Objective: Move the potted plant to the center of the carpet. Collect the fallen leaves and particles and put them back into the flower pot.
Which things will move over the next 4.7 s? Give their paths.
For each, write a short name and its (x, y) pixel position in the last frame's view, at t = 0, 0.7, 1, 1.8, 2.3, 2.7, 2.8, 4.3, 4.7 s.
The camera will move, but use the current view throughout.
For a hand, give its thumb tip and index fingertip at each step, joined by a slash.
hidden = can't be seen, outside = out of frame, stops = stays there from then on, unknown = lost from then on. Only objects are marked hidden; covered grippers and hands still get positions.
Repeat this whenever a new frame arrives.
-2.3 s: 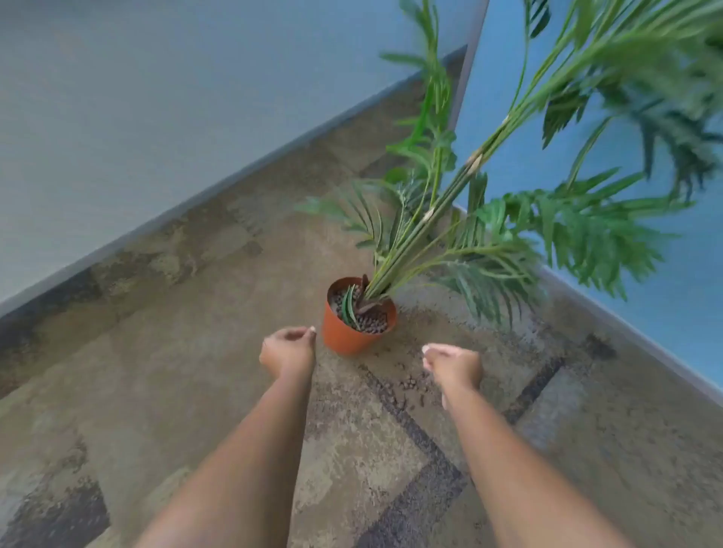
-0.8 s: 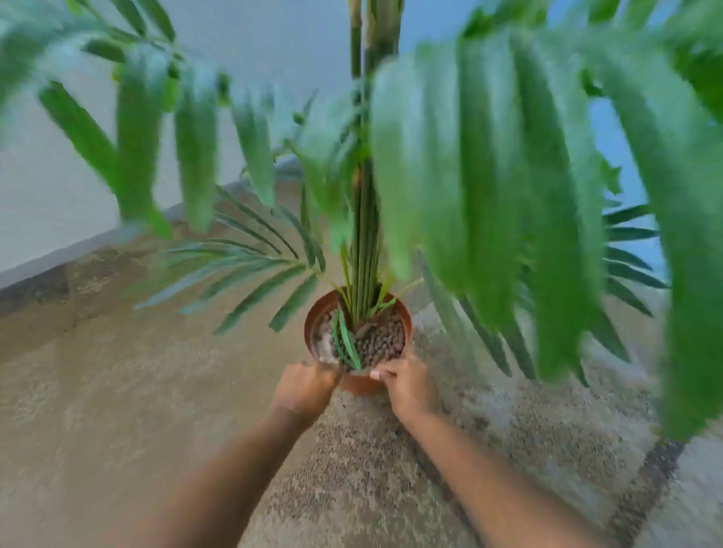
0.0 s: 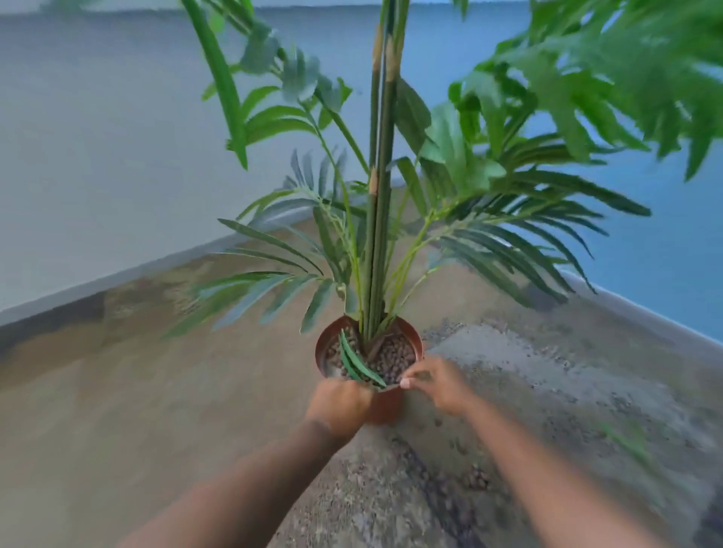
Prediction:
loose narrow green leaf: (630, 449) (630, 449) (630, 449) (630, 449) (630, 449) (584, 445) hidden (477, 420) (381, 366)
left hand: (356, 400)/(357, 398) (331, 389)/(344, 390) (317, 406)/(336, 403) (399, 384)/(402, 384) (454, 432)/(455, 443) (449, 493)/(437, 450) (437, 501)/(433, 456) (432, 495)/(440, 484) (427, 497)/(429, 484)
right hand: (402, 384)/(402, 381) (411, 385)/(403, 383) (413, 386)/(409, 380) (538, 392)/(527, 387) (574, 459)/(548, 440) (568, 463)/(546, 446) (570, 458)/(552, 450) (466, 399)/(463, 397) (397, 332)/(396, 347)

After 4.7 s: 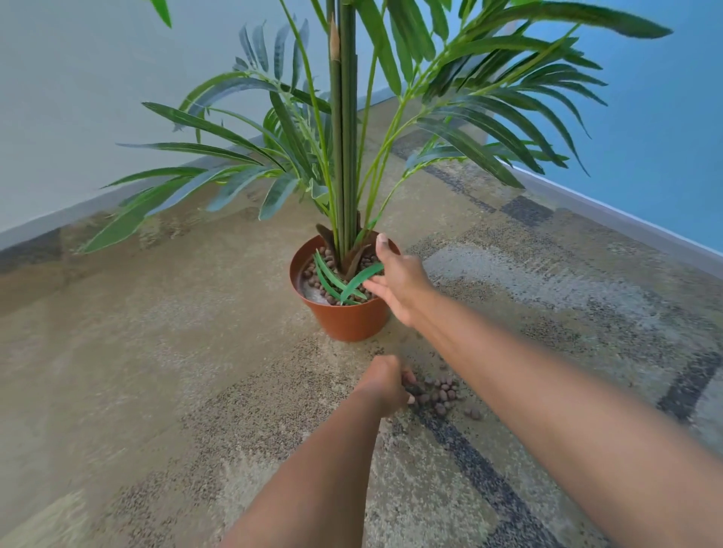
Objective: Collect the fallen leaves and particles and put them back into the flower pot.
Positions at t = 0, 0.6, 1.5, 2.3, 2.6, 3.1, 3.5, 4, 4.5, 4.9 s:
left hand: (408, 400)/(411, 389) (425, 402)/(419, 387) (403, 375)/(397, 369) (412, 395)/(413, 393) (402, 401)/(400, 395) (399, 393)/(404, 393) (443, 426)/(433, 403) (457, 437)/(444, 395) (447, 427)/(442, 410) (425, 406)/(418, 382)
right hand: (375, 241)/(374, 261) (485, 379)/(479, 372) (467, 397)/(468, 394) (503, 402)/(497, 395) (521, 391)/(515, 384) (492, 389)/(486, 380) (453, 399)/(441, 389) (462, 401)/(450, 384) (463, 406)/(451, 392) (435, 413)/(428, 396)

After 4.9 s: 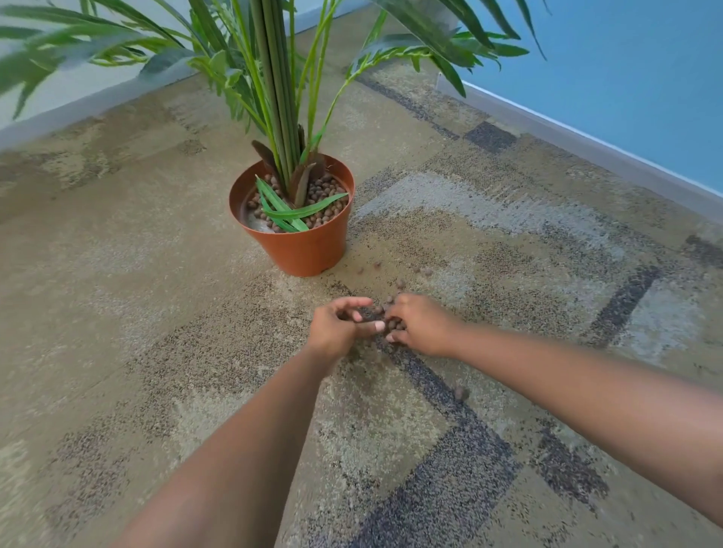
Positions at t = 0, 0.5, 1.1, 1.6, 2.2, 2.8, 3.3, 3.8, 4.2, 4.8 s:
bunch of brown clay pebbles: (382, 320) (462, 357) (449, 390) (374, 236) (279, 214) (396, 312) (407, 328) (405, 336) (410, 329) (296, 190)
left hand: (379, 331)/(373, 310) (377, 397)/(368, 386) (362, 335)/(358, 328) (292, 247)/(298, 248) (283, 212)/(287, 208) (389, 343)/(386, 328) (383, 324)/(388, 312) (391, 344)/(397, 318) (396, 335)/(400, 337) (278, 173)/(265, 170)
right hand: (391, 338)/(384, 323) (457, 368)/(455, 367) (438, 404)/(428, 392) (351, 239)/(345, 218) (401, 260)/(394, 250) (423, 323)/(377, 296) (412, 321)/(408, 318) (425, 352)/(418, 345) (425, 329)/(417, 325) (318, 188)/(302, 172)

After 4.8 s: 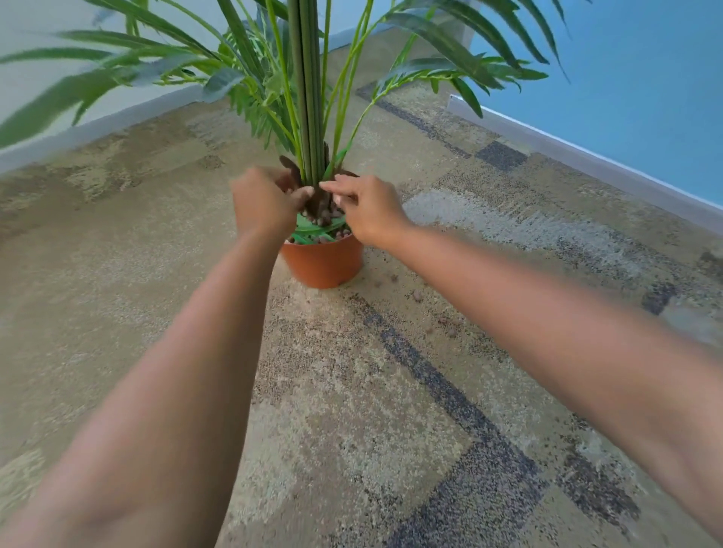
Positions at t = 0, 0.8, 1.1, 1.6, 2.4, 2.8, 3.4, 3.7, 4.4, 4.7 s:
bunch of brown clay pebbles: (322, 203) (415, 293) (415, 293) (417, 294) (407, 293) (367, 203) (340, 209) (340, 209) (438, 319) (466, 322)
left hand: (305, 187)/(292, 184) (381, 299)/(374, 282) (381, 298)/(370, 268) (385, 294)/(394, 286) (390, 301)/(399, 293) (363, 212)/(374, 201) (311, 225)/(314, 215) (431, 337)/(428, 319) (421, 328)/(424, 305) (408, 324)/(411, 310)
right hand: (343, 201)/(328, 186) (451, 298)/(441, 272) (439, 285)/(422, 282) (435, 290)/(427, 289) (424, 304)/(407, 293) (421, 256)/(414, 258) (405, 222)/(397, 216) (460, 324)/(455, 308) (443, 333)/(441, 331) (457, 335)/(452, 329)

